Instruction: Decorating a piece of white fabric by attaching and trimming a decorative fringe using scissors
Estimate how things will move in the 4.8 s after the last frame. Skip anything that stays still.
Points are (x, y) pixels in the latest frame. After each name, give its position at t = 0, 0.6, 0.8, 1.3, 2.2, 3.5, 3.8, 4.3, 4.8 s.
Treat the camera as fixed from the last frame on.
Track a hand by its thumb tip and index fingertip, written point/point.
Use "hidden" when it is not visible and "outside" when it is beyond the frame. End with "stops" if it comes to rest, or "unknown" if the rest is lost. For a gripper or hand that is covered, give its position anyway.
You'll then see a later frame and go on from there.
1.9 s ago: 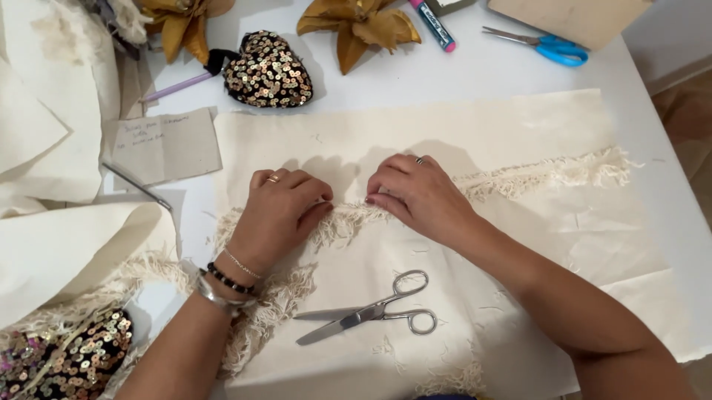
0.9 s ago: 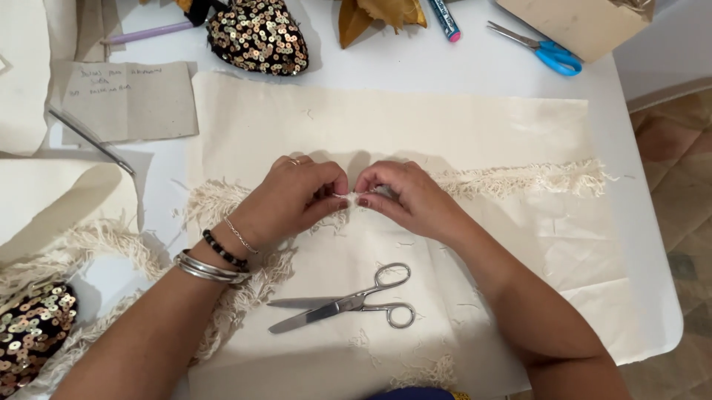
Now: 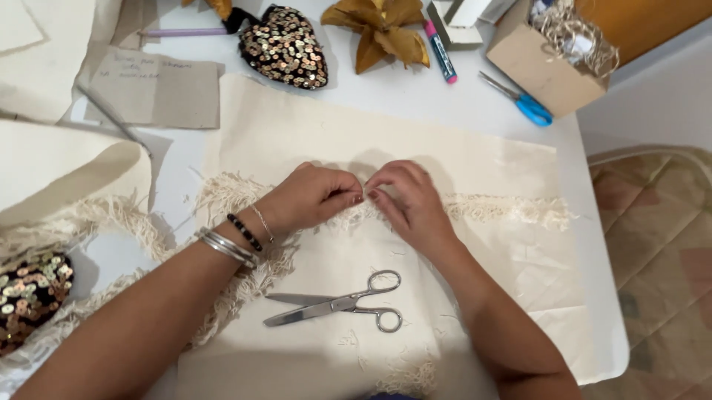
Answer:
cream fringe trim strip: (360, 208) (362, 211) (364, 213) (358, 213) (385, 217) (386, 219) (388, 215) (409, 234) (395, 210)
left hand: (361, 200)/(349, 206) (364, 197)/(360, 199) (364, 199)/(359, 199) (365, 199)/(361, 202) (386, 222)/(379, 217) (394, 212)/(395, 215) (382, 210)/(380, 216) (393, 227)/(395, 226) (371, 203)/(366, 196)
right hand: (372, 191)/(370, 187) (362, 211)/(370, 219) (376, 225)/(378, 228) (358, 223)/(357, 231) (396, 206)/(397, 214) (367, 228)/(365, 235) (412, 265)/(403, 266) (431, 234)/(432, 244) (414, 205)/(414, 202)

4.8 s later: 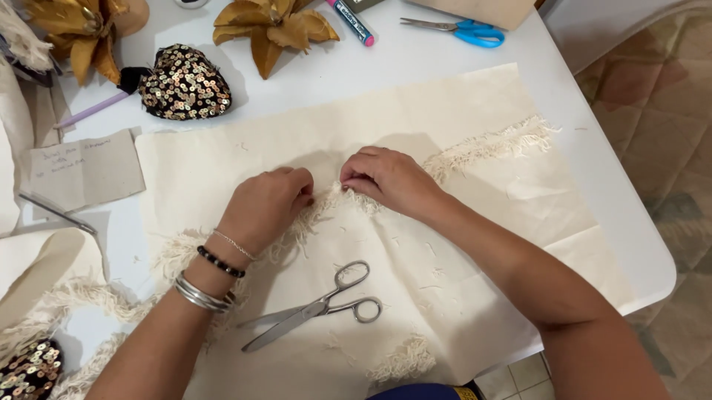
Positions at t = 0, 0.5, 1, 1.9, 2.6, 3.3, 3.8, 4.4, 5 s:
cream fringe trim strip: (334, 197) (351, 187) (348, 189) (348, 195) (362, 203) (388, 234) (394, 268) (400, 279) (404, 276)
left hand: (310, 198)/(304, 192) (338, 189)/(344, 197) (341, 187)/(348, 190) (339, 192)/(347, 188) (370, 210)/(362, 208) (380, 245)/(388, 240) (385, 259)/(397, 261) (380, 289)/(381, 289) (386, 295)/(384, 273)
right hand: (348, 186)/(348, 183) (358, 171)/(361, 164) (347, 209)/(352, 219) (380, 226)/(384, 230) (367, 192)/(372, 193) (382, 253)/(380, 257) (424, 265)/(400, 268) (417, 255)/(396, 255) (406, 288)/(411, 275)

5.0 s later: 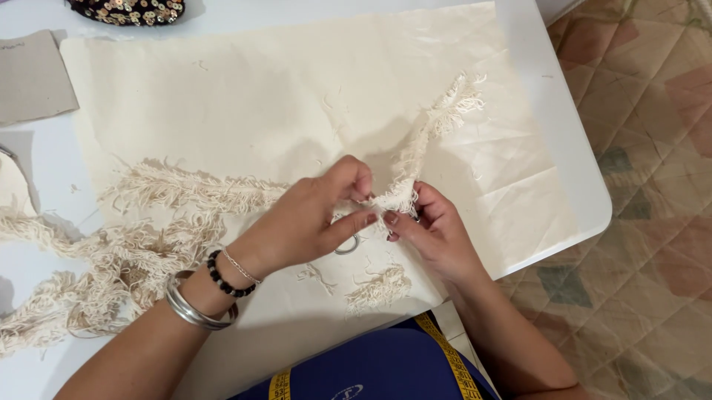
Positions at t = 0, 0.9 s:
left hand: (370, 218)/(368, 196) (355, 215)/(401, 189)
right hand: (386, 217)/(390, 204) (419, 220)/(410, 215)

